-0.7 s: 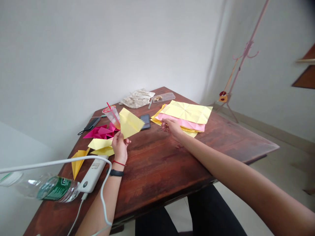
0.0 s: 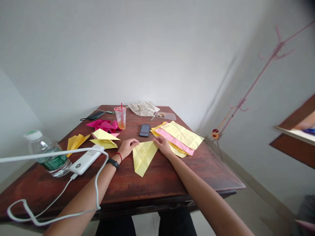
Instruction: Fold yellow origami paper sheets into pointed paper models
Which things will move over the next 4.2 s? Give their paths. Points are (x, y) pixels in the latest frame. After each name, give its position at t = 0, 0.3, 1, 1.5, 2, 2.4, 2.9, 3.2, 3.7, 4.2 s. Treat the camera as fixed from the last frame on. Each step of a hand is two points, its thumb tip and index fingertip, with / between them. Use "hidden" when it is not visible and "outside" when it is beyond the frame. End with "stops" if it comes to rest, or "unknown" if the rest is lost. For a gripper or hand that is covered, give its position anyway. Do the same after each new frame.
pale yellow folded origami paper: (144, 156) (143, 158) (141, 160) (139, 162) (136, 163) (139, 158) stops
left hand: (139, 143)/(139, 145) (139, 146)/(137, 147) (141, 148)/(143, 149) (139, 147)/(140, 148) (139, 147)/(141, 148) (144, 172)/(143, 160) (136, 164)/(141, 160) (135, 161)/(141, 159) (134, 156)/(137, 158) (133, 158)/(132, 162)
right hand: (153, 139)/(154, 141) (153, 144)/(153, 146) (155, 155)/(151, 155) (148, 160)/(143, 158) (144, 163)/(140, 161) (145, 162)/(140, 160) (148, 161)/(144, 159) (150, 159)/(145, 158) (151, 153)/(147, 154) (151, 154)/(146, 152)

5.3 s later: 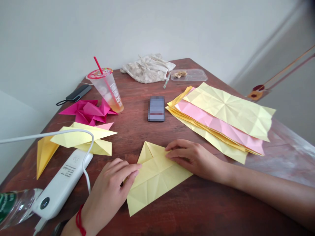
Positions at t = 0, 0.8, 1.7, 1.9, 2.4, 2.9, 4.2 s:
pale yellow folded origami paper: (155, 176) (157, 165) (156, 161) (154, 161) (151, 169) (156, 174) (155, 169)
left hand: (135, 172)/(141, 169) (148, 186)/(162, 174) (153, 203)/(154, 173) (144, 201)/(145, 175) (135, 202)/(134, 178) (133, 209)/(133, 188) (132, 200)/(133, 182)
right hand: (172, 158)/(166, 161) (172, 158)/(166, 161) (170, 200)/(154, 174) (170, 190)/(156, 175) (166, 165)/(173, 171) (175, 155)/(175, 161) (178, 152)/(176, 161)

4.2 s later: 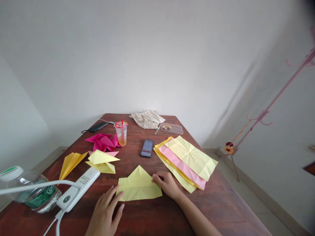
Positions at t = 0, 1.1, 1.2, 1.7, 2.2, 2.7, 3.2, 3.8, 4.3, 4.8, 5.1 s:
pale yellow folded origami paper: (139, 186) (145, 185) (144, 186) (142, 187) (142, 173) (149, 175) (149, 179) (145, 175) (145, 184) (143, 191) (145, 194)
left hand: (121, 206)/(124, 193) (139, 189)/(141, 174) (138, 190)/(141, 167) (140, 193)/(141, 162) (140, 169)/(138, 153) (143, 171)/(139, 164) (146, 177)/(145, 178) (146, 173)/(146, 171) (147, 173)/(144, 181) (149, 180)/(148, 178) (150, 184)/(149, 174)
right hand: (153, 175)/(153, 184) (153, 173)/(153, 182) (153, 173)/(153, 182) (150, 164)/(149, 170) (158, 160)/(154, 158) (152, 167)/(148, 168) (150, 172)/(148, 177) (153, 171)/(152, 177) (151, 173)/(154, 181) (151, 174)/(154, 185) (152, 170)/(150, 169)

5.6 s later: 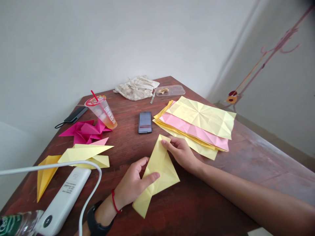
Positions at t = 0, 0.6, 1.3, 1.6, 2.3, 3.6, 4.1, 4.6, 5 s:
pale yellow folded origami paper: (157, 172) (155, 154) (157, 167) (164, 160) (164, 158) (162, 180) (159, 179) (163, 177) (155, 150)
left hand: (161, 174)/(160, 167) (154, 163)/(151, 170) (149, 160)/(155, 170) (146, 156)/(154, 165) (148, 158)/(156, 167) (153, 165)/(153, 168) (149, 165)/(154, 161) (149, 160)/(154, 157) (153, 147)/(155, 148)
right hand: (161, 142)/(165, 151) (159, 146)/(160, 150) (159, 155)/(155, 161) (164, 158)/(160, 162) (162, 152)/(161, 160) (160, 161)/(153, 165) (159, 164)/(150, 164) (162, 162)/(154, 164) (152, 134)/(153, 133)

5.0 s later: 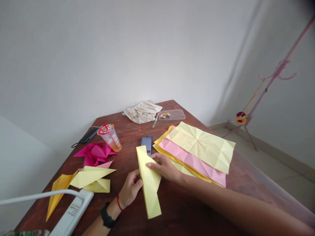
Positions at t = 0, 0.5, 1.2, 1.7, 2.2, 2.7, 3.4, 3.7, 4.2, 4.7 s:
pale yellow folded origami paper: (149, 180) (140, 177) (147, 182) (145, 177) (146, 175) (146, 174) (146, 176) (146, 175) (148, 172) (151, 171)
left hand: (147, 178)/(150, 177) (138, 174)/(138, 183) (146, 191)/(138, 204) (136, 174)/(131, 184) (139, 174)/(140, 162) (140, 174)/(140, 162) (139, 175)/(141, 163) (138, 175)/(140, 162) (139, 180)/(143, 167) (143, 184)/(147, 177)
right hand: (146, 165)/(150, 162) (148, 172)/(151, 174) unknown

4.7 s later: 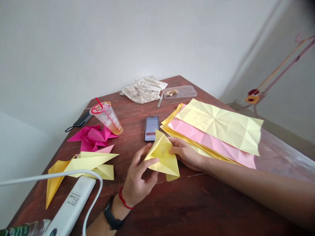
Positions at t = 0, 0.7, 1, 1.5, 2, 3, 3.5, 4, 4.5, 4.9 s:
pale yellow folded origami paper: (163, 156) (153, 159) (153, 158) (155, 163) (155, 167) (161, 175) (162, 175) (163, 174) (166, 178) (167, 179)
left hand: (155, 170)/(160, 163) (147, 159)/(145, 159) (149, 158)/(144, 148) (150, 161)/(146, 161) (150, 161)/(151, 159) (150, 164)/(152, 167) (152, 162)/(152, 168) (153, 164)/(155, 168) (154, 165)/(156, 168) (156, 166)/(158, 170)
right hand: (168, 155)/(161, 146) (167, 156)/(156, 142) (161, 156)/(160, 158) (160, 158)/(161, 164) (159, 160)/(161, 165) (158, 162)/(159, 165) (158, 158)/(159, 164) (159, 159)/(158, 163) (158, 161)/(160, 164) (157, 162)/(158, 164)

